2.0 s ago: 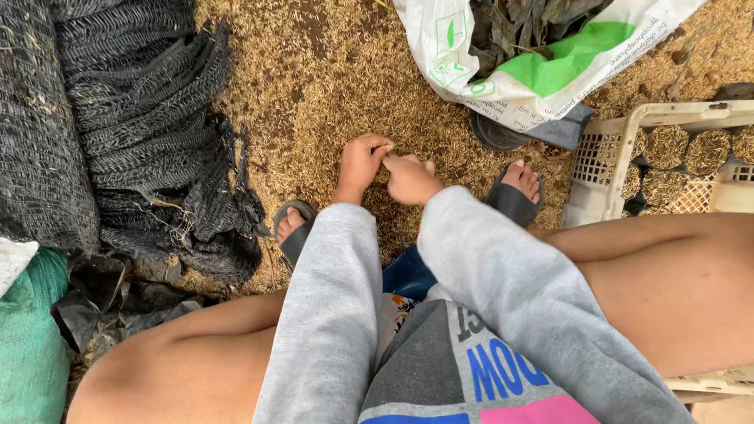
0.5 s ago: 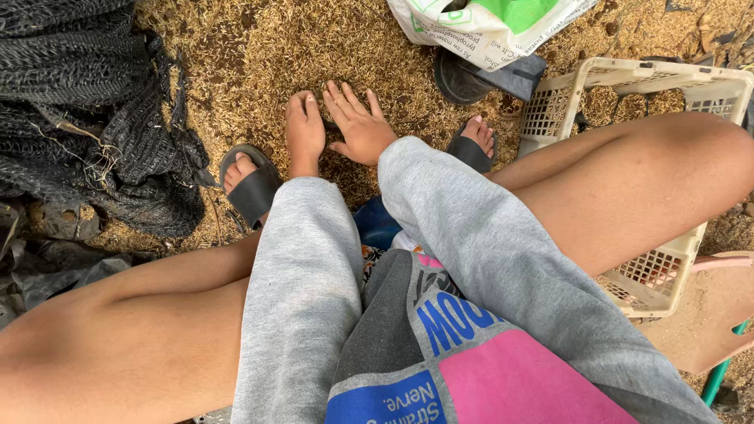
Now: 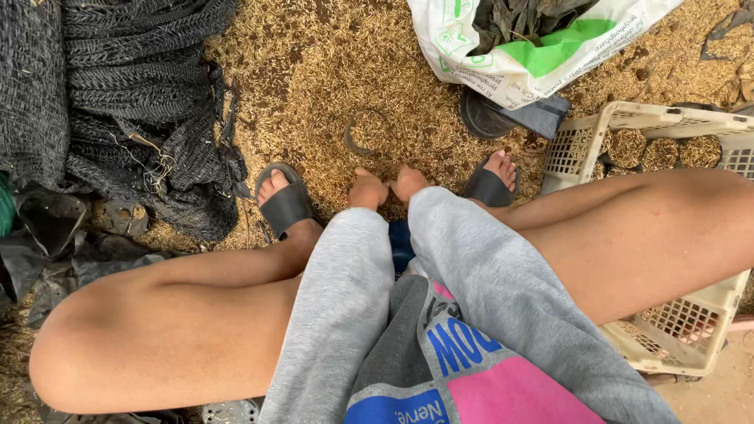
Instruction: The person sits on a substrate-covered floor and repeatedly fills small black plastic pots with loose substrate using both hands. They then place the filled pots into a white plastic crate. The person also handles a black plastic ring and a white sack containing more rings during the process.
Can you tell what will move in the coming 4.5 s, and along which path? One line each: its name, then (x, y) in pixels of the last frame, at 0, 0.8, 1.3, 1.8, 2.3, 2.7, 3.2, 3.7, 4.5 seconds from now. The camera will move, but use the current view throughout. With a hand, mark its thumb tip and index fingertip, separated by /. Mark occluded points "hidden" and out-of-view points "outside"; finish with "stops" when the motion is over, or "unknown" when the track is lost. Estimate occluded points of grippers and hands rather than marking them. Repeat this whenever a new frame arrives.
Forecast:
black plastic nursery pot: (368, 133) (369, 128) (368, 128) (364, 128) (360, 148) (355, 115) outside (651, 201) (618, 207)
left hand: (385, 180)/(353, 169) (350, 127)/(328, 95) (349, 119)/(327, 86) (336, 116)/(314, 87) (349, 120)/(338, 109) (328, 100)/(328, 97) (215, 60)/(245, 51) (250, 116)/(267, 121) (264, 145)/(272, 140)
right hand: (383, 176)/(397, 164) (383, 141)/(379, 110) (386, 137)/(383, 106) (382, 138)/(379, 107) (354, 184)/(359, 121) (344, 116)/(381, 91) (604, 32)/outside (665, 198)/(650, 195) (618, 194)/(627, 211)

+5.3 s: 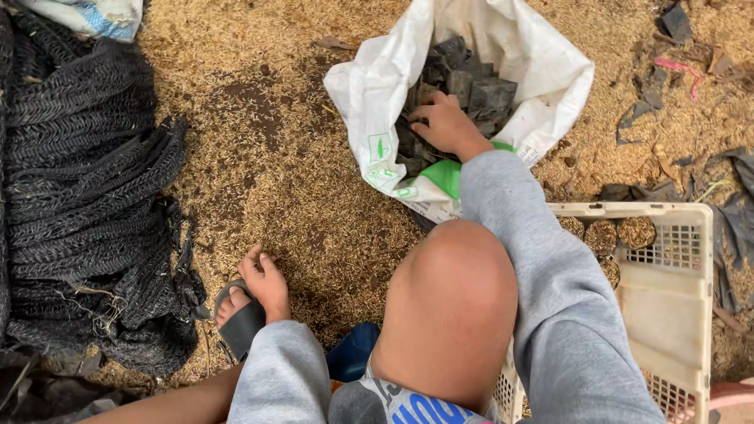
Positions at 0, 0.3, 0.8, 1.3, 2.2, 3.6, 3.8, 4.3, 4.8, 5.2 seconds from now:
black plastic nursery pot: hidden hidden (496, 56) (340, 176) (326, 181) (333, 223) (333, 221) (333, 231) (297, 244) (238, 256)
left hand: (263, 254)/(259, 245) (272, 258)/(266, 248) (312, 225)/(279, 219) (322, 180)/(317, 167) (320, 197)/(312, 186) (315, 241)/(330, 223) (321, 240)/(335, 226) (325, 238)/(324, 227) (281, 258)/(277, 236) (236, 276)/(219, 249)
right hand: (415, 127)/(410, 119) (406, 124)/(401, 119) (471, 79)/(475, 58) (381, 162)/(372, 153) (332, 199)/(333, 187) (342, 225)/(352, 194) (331, 228)/(349, 186) (346, 239)/(340, 192) (319, 261)/(318, 228) (335, 275)/(313, 257)

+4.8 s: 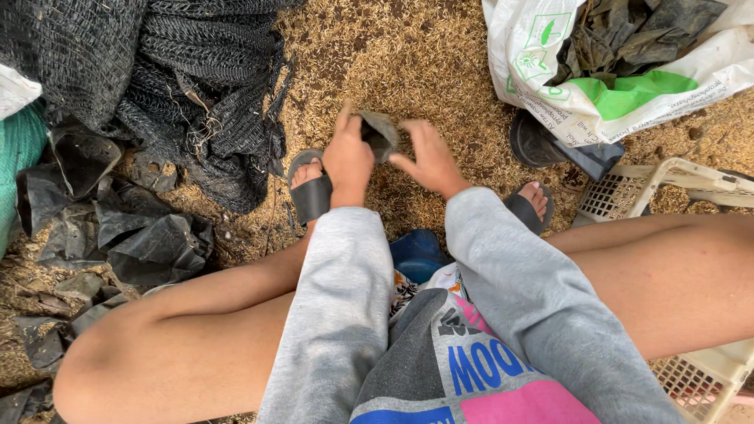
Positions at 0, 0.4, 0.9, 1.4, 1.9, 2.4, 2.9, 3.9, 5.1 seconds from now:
black plastic nursery pot: (377, 135) (319, 127) (369, 118) (396, 122) (394, 137) (346, 121) (319, 133) (387, 124) (386, 124)
left hand: (357, 145)/(359, 121) (313, 147)/(303, 114) (355, 135)/(354, 99) (384, 143)/(383, 110) (387, 154)/(378, 128) (338, 141)/(327, 102) (312, 154)/(301, 112) (380, 141)/(374, 105) (379, 138)/(373, 104)
right hand: (393, 160)/(403, 126) (396, 182)/(380, 157) (391, 158)/(408, 111) (417, 116)/(419, 105) (419, 112)/(418, 93) (363, 181)/(378, 136) (368, 80)/(375, 69) (417, 153)/(432, 130) (417, 140)/(413, 143)

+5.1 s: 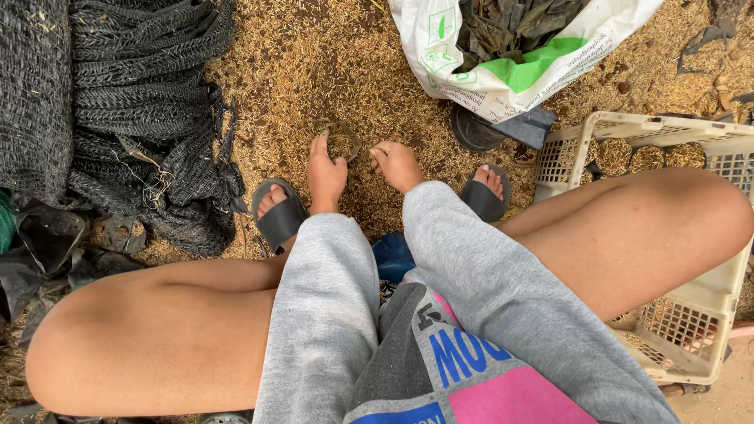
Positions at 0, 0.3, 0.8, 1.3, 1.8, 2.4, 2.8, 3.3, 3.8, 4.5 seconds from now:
black plastic nursery pot: (341, 144) (336, 141) (332, 142) (329, 140) (332, 142) (331, 142) (327, 142) (318, 151) (377, 149) (370, 147)
left hand: (337, 158)/(324, 129) (334, 155)/(318, 124) (329, 155)/(315, 124) (329, 156)/(314, 124) (331, 157)/(317, 124) (335, 158)/(318, 127) (329, 162)/(313, 131) (319, 175)/(304, 141) (372, 169)/(365, 134) (364, 166)/(352, 140)
right hand: (371, 152)/(369, 156) (378, 149)/(373, 144) (377, 161)/(373, 159) (382, 156)/(379, 157) (378, 164)/(380, 168) (395, 208)/(406, 203) (354, 217)/(349, 202) (351, 186)/(349, 140) (390, 129)/(409, 114) (385, 136)/(385, 126)

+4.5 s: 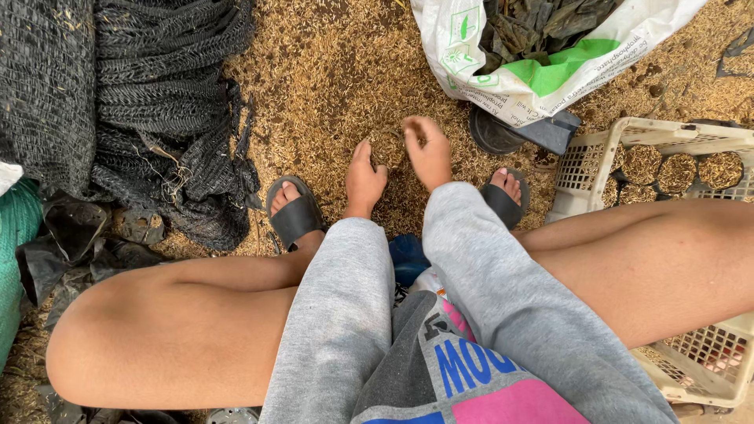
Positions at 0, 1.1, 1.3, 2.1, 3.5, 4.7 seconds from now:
left hand: (380, 165)/(369, 138) (384, 160)/(371, 138) (383, 165)/(381, 141) (385, 209)/(350, 180) (359, 142)/(349, 120) (371, 149)/(368, 144)
right hand: (402, 136)/(403, 125) (398, 170)/(380, 145) (390, 175)/(379, 154) (393, 192)/(414, 185) (404, 153)/(405, 130) (398, 150)/(399, 147)

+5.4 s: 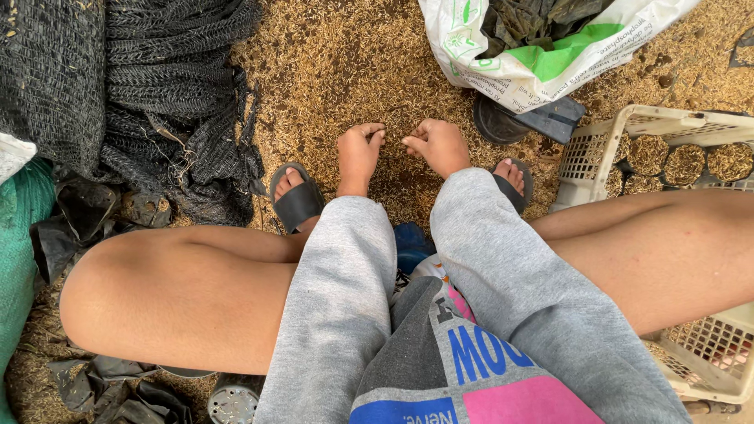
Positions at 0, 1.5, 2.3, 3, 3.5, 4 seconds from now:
left hand: (383, 131)/(382, 125) (385, 203)/(367, 209) (343, 165)/(307, 144) (366, 133)/(358, 124) (384, 133)/(379, 123) (396, 128)/(394, 123)
right hand: (407, 140)/(415, 143) (403, 174)/(410, 175) (613, 64)/(585, 46) (399, 121)/(405, 115) (395, 160)/(393, 126) (411, 156)/(401, 137)

